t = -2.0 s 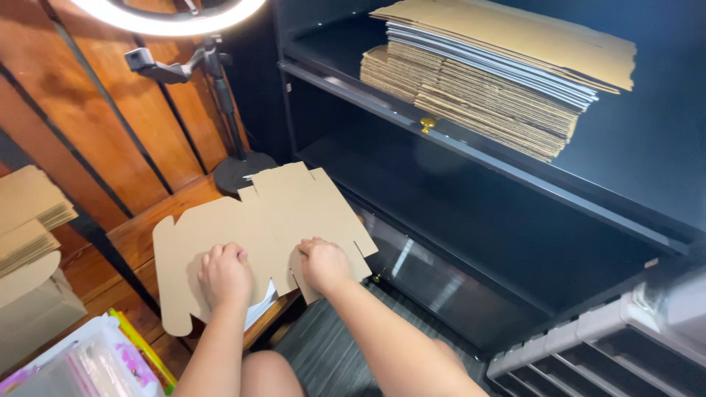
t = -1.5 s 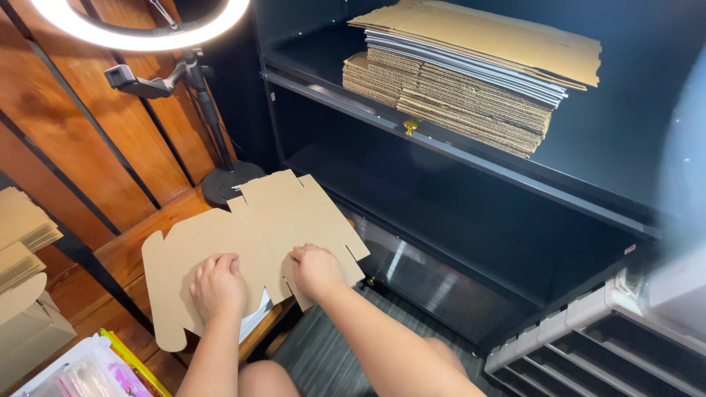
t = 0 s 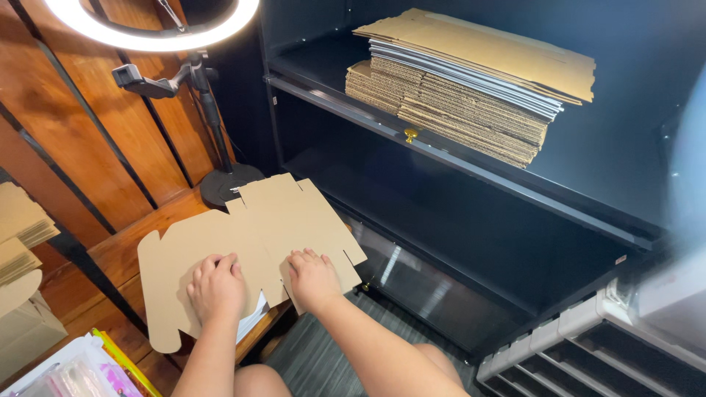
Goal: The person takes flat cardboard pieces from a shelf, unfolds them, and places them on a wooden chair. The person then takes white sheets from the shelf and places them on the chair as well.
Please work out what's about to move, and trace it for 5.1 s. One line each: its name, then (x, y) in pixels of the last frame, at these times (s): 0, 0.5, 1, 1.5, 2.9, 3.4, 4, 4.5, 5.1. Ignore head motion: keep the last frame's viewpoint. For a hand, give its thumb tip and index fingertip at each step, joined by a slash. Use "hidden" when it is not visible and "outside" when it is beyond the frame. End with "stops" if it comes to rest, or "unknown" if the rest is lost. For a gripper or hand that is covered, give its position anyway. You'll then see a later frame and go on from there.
flat brown cardboard box blank: (480, 51) (480, 51) (480, 51) (492, 36) (498, 43) (499, 43) (497, 43) (496, 41) (488, 56)
left hand: (236, 266)/(234, 260) (255, 225)/(261, 224) (414, 76)/(410, 75) (450, 63)/(460, 70) (473, 65)/(467, 68) (476, 68)/(465, 75) (471, 74)/(470, 65) (464, 59)/(476, 61) (447, 50)/(427, 75)
right hand: (290, 270)/(289, 260) (362, 193)/(356, 185) (515, 77)/(527, 58) (517, 72)/(523, 83) (505, 81)/(514, 79) (500, 76)/(516, 84) (505, 81)/(506, 82) (507, 76)/(513, 73) (500, 96)/(495, 94)

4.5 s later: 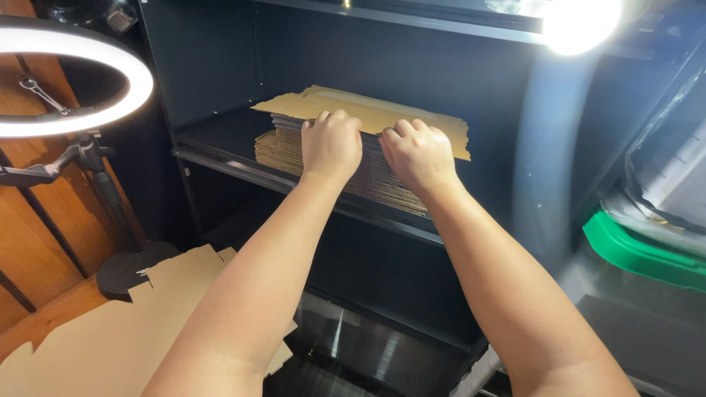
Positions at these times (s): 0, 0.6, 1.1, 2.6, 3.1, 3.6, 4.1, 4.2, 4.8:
flat brown cardboard box blank: (364, 118) (357, 132) (356, 138) (139, 304) (146, 326) (183, 354) (118, 351) (128, 345) (132, 343)
left hand: (349, 130)/(361, 130) (328, 125)/(320, 145) (328, 140)/(318, 146) (174, 335)/(169, 329) outside/(69, 375) (56, 392)/(100, 382) (115, 367)/(118, 357) (120, 364)/(123, 356) (23, 383)/(15, 366)
right hand: (387, 142)/(392, 139) (377, 162)/(371, 161) (392, 158)/(393, 167) (227, 304)/(229, 304) (255, 288)/(255, 290) (249, 284)/(247, 283) (141, 371)/(168, 334) (141, 396)/(162, 351) (248, 274)/(244, 252)

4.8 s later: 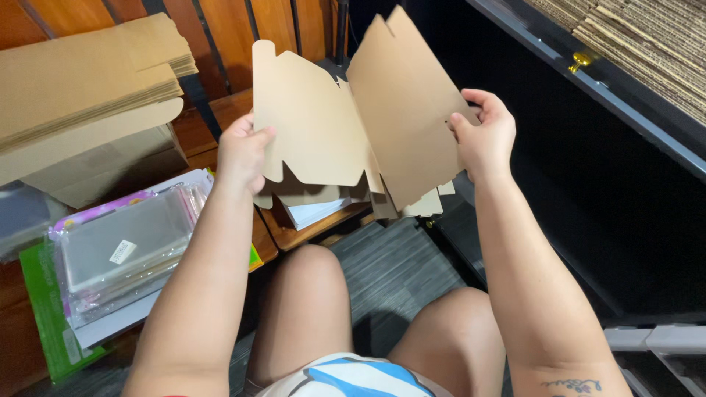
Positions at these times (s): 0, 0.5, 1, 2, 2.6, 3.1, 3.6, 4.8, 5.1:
flat brown cardboard box blank: (359, 130) (349, 142) (348, 143) (348, 143) (367, 127) stops
left hand: (276, 126)/(272, 112) (257, 154)/(240, 134) (254, 171)/(246, 156) (263, 178)/(248, 168) (325, 166)/(324, 149) (339, 171)/(339, 174) (341, 165)/(340, 167) (399, 134)/(389, 123) (577, 17)/(582, 9)
right hand: (456, 119)/(463, 93) (442, 163)/(453, 151) (437, 173)/(447, 165) (436, 173)/(449, 167) (394, 172)/(392, 163) (375, 177)/(377, 173) (374, 177)/(378, 175) (452, 147)/(451, 144) outside

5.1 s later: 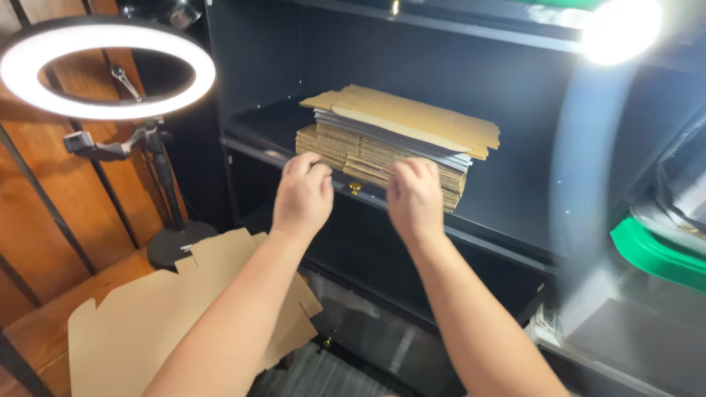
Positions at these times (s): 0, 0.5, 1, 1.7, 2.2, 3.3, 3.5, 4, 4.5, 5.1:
flat brown cardboard box blank: (406, 118) (404, 117) (404, 118) (400, 128) (402, 131) (256, 212) (238, 242) (212, 286) (210, 291) (197, 286)
left hand: (325, 178)/(325, 173) (374, 135)/(381, 134) (384, 131)/(380, 135) (349, 134)/(343, 155) (361, 136)/(358, 143) (214, 235)/(213, 235) (193, 270)/(190, 270) (176, 318)/(172, 318) (179, 316)/(178, 317) (157, 301)/(156, 299)
right hand: (392, 178)/(389, 168) (434, 150)/(435, 148) (437, 154)/(434, 151) (454, 166)/(452, 162) (433, 159)/(437, 170) (262, 262)/(268, 254) (222, 308)/(232, 286) (227, 330)/(233, 298) (206, 333)/(224, 311) (248, 274)/(242, 270)

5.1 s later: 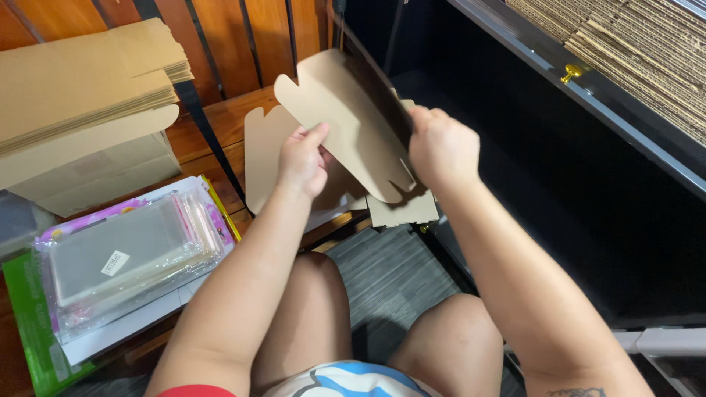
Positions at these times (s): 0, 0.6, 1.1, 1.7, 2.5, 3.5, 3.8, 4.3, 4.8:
flat brown cardboard box blank: (364, 121) (373, 119) (356, 150) (346, 155) (345, 151) (359, 145) stops
left hand: (325, 122)/(324, 120) (257, 96)/(253, 96) (259, 131)/(252, 130) (255, 149)/(241, 139) (265, 159)/(247, 154) (341, 175)/(334, 157) stops
right hand: (420, 126)/(414, 120) (472, 132)/(481, 106) (441, 167)/(449, 152) (427, 173)/(443, 161) (423, 170)/(441, 164) (367, 189)/(366, 171) (369, 186)/(368, 172) stops

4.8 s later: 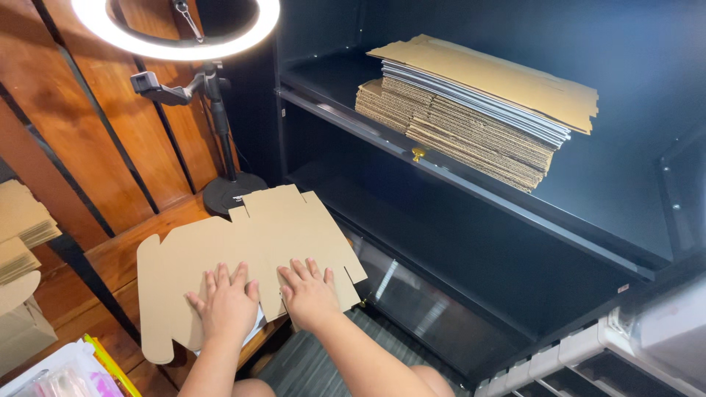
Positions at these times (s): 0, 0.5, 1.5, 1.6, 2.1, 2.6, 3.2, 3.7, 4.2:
flat brown cardboard box blank: (488, 79) (488, 79) (488, 79) (488, 79) (488, 76) (498, 79) (490, 84) (491, 86) (467, 92)
left hand: (252, 283)/(244, 264) (252, 283)/(243, 265) (454, 91)/(466, 59) (464, 91)/(477, 62) (466, 90)/(464, 94) (444, 76)/(433, 63) (439, 64)/(428, 89) (431, 72)/(419, 88) (436, 81)/(419, 81)
right hand: (285, 287)/(281, 269) (284, 288)/(280, 270) (526, 110)/(548, 77) (518, 112)/(538, 83) (512, 118)/(519, 105) (502, 131)/(505, 120) (518, 112)/(507, 120) (525, 118)/(524, 117) (503, 134)/(509, 135)

